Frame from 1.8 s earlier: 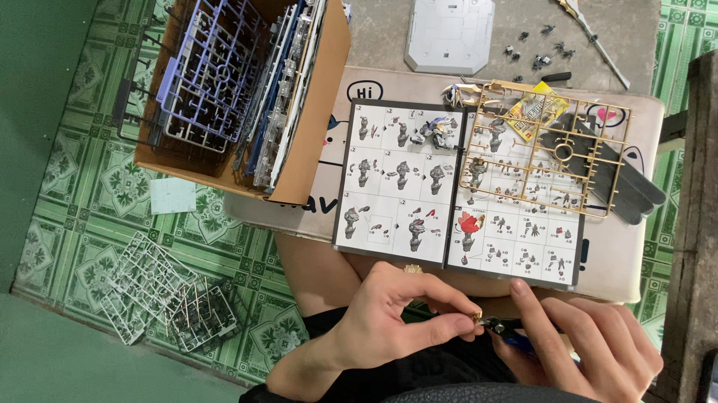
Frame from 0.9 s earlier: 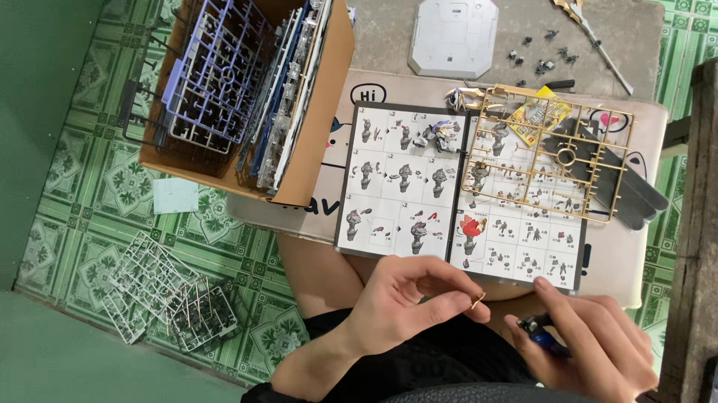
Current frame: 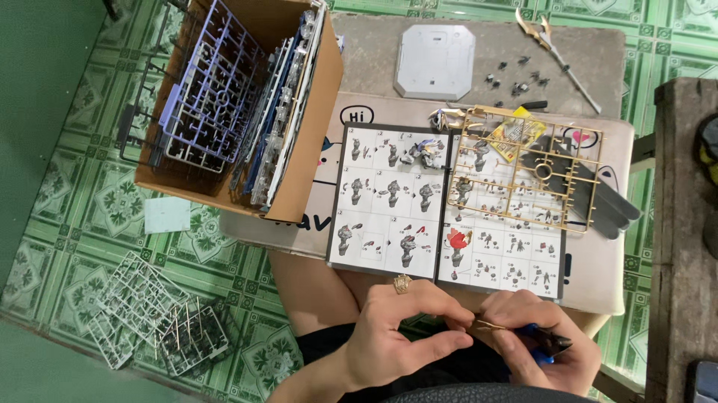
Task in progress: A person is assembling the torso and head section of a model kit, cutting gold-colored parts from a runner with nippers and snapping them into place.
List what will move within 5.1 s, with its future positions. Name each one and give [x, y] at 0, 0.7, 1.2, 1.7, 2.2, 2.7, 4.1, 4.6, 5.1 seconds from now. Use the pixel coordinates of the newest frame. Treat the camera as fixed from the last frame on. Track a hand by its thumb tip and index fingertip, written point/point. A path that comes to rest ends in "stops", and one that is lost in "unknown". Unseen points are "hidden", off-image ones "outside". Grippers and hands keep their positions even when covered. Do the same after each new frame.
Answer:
blue-handled nippers: [544, 344] [514, 369] [525, 363] [513, 369] [501, 358] [503, 354] [493, 347] [509, 352] [504, 349]
small thin gold part: [487, 324] [478, 340] [457, 335] [467, 356] [469, 357] [465, 349] [464, 339] [469, 341] [471, 342]
left hand: [470, 340]/[468, 316] [475, 338]/[472, 331] [458, 347]/[469, 331] [464, 360]/[469, 345] [469, 353]/[467, 352] [460, 346]/[463, 347] [456, 340]/[459, 336] [462, 341]/[464, 336] [463, 342]/[470, 335]
right hand: [505, 331]/[500, 322] [474, 345]/[473, 332] [512, 347]/[530, 288] [502, 362]/[507, 289] [487, 364]/[501, 314] [479, 350]/[500, 307] [478, 346]/[499, 308] [488, 342]/[509, 308] [481, 341]/[504, 306]

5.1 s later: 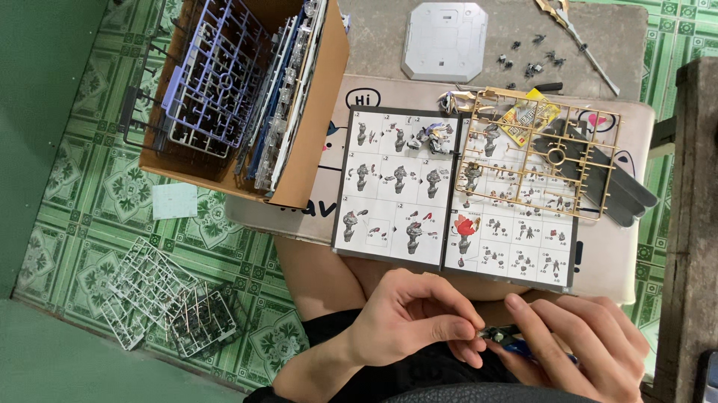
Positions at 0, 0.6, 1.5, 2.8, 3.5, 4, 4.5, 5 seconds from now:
blue-handled nippers: [512, 340] [503, 325] [522, 215] [536, 219] stops
small thin gold part: [478, 332] [475, 316] [378, 219] [393, 225] [427, 296] [439, 305] [440, 312] [443, 315]
white and purple model assembly: [438, 135] [438, 135] [438, 135] [442, 205] [467, 305] [477, 317] [473, 324] [477, 325]
left hand: [469, 332]/[477, 326] [466, 313]/[472, 307] [381, 224]/[381, 215] [386, 231]/[384, 221] [426, 308]/[427, 289] [441, 312]/[444, 299] [438, 320]/[443, 304] [443, 322]/[446, 305]
right hand: [489, 331]/[512, 297] [491, 323]/[507, 291] [508, 217]/[530, 191] [432, 212]/[426, 205] [455, 310]/[439, 299] [463, 319]/[449, 304] [457, 328]/[451, 309] [462, 327]/[455, 310]

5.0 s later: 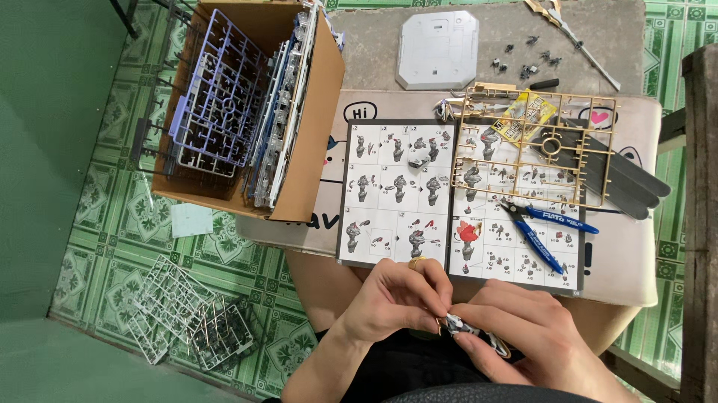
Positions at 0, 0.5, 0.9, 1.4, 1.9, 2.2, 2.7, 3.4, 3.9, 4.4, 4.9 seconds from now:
small thin gold part: [440, 322] [443, 322] [439, 321] hidden hidden hidden hidden hidden hidden hidden [461, 286]
white and purple model assembly: [473, 331] [470, 329] [465, 327] [462, 316] [467, 289] [471, 298] [476, 336] [466, 337] [473, 299] [467, 289] [464, 299]
left hand: [440, 330]/[442, 313] [442, 327]/[442, 309] [436, 322]/[434, 309] [435, 309]/[432, 294] [439, 283]/[439, 271] [451, 294]/[446, 273] [455, 327]/[454, 316] [444, 327]/[446, 318] [456, 305]/[457, 284] [460, 290]/[457, 266] [457, 308]/[452, 277]
right hand: [457, 334]/[451, 317] [455, 332]/[449, 313] [449, 328]/[438, 311] [447, 317]/[433, 312] [455, 287]/[451, 306] [461, 299]/[445, 301] [460, 338]/[457, 330] [449, 338]/[449, 326] [472, 293]/[461, 326] [474, 281]/[457, 308] [471, 290]/[462, 331]

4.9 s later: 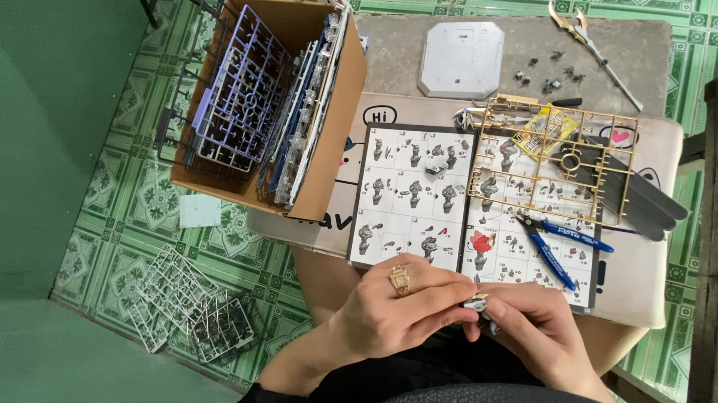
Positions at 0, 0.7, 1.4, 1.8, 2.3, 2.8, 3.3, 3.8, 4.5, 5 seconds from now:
white and purple model assembly: [481, 309] [475, 307] [458, 287] [457, 272] [449, 291] [456, 278] [459, 278] [455, 277] [438, 271] [431, 266]
left hand: [476, 317]/[473, 287] [463, 310]/[470, 289] [447, 284]/[453, 273] [439, 278]/[438, 264] [436, 314]/[438, 281] [434, 305]/[432, 279] [441, 299]/[439, 273] [433, 286]/[433, 272] [416, 287]/[416, 265] [411, 281]/[409, 259]
right hand: [489, 301]/[475, 341] [482, 301]/[461, 319] [458, 284]/[446, 288] [460, 291]/[449, 258] [458, 307]/[455, 278] [465, 288]/[462, 258] [478, 289]/[473, 278] [467, 288]/[461, 275] [451, 279]/[448, 265] [445, 282]/[443, 258]

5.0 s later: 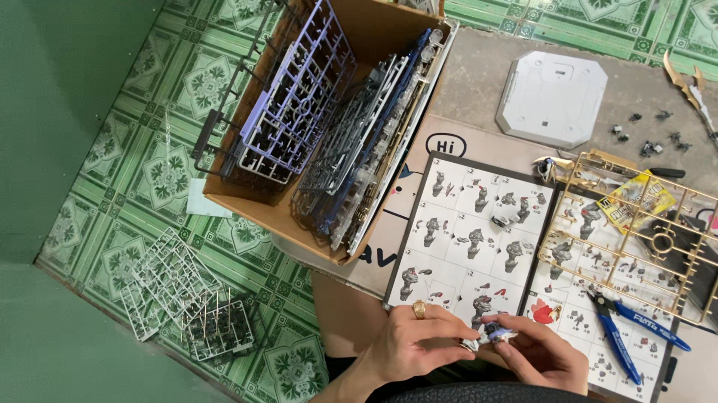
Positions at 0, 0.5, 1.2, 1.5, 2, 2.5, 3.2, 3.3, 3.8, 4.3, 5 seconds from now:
white and purple model assembly: [490, 336] [533, 367] [527, 377] [504, 352] [471, 276] [467, 268] [477, 203] [474, 190] [458, 174] stops
left hand: [473, 357]/[475, 332] [517, 387]/[524, 367] outside/[515, 382] [477, 367]/[485, 345] [449, 284]/[449, 271] [446, 277]/[438, 265] [450, 262]/[449, 257] stops
right hand: [497, 349]/[498, 322] [539, 379]/[540, 352] [538, 382]/[529, 353] [520, 360]/[513, 333] [487, 296]/[484, 271] [482, 289]/[484, 266] [488, 212]/[481, 190] [483, 195]/[476, 178] [468, 175]/[456, 163] [473, 177]/[459, 167] [475, 177]/[459, 172]

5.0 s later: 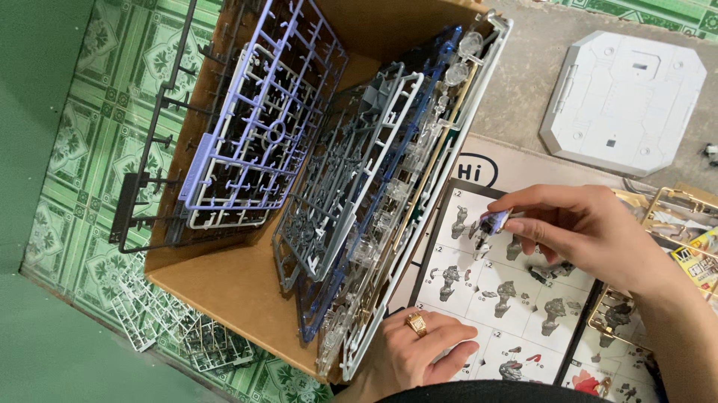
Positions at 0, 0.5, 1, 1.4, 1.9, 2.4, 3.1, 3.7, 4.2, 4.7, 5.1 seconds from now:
white and purple model assembly: [490, 226] [504, 222] [504, 221] [501, 221] [515, 220] [599, 402] outside outside [511, 353] stops
small grey and white model piece: [541, 274] [541, 274] [541, 274] [541, 274] [541, 274] [541, 274] [541, 274] [541, 274] [541, 274] [577, 377] outside
small gold part: [603, 386] [603, 386] [603, 386] [603, 386] [603, 386] [603, 386] [603, 386] [603, 386] outside outside outside
left hand: [475, 344]/[474, 331] [477, 340]/[475, 333] [481, 337]/[478, 329] [482, 337]/[479, 329] [480, 339]/[477, 331] outside outside outside [526, 302]/[527, 260] [571, 399]/[598, 381] outside
right hand: [510, 228]/[487, 217] [524, 227]/[502, 217] [524, 224]/[505, 217] [520, 224]/[500, 215] [538, 228]/[513, 211] outside/[626, 396] outside outside outside/[594, 378] outside outside

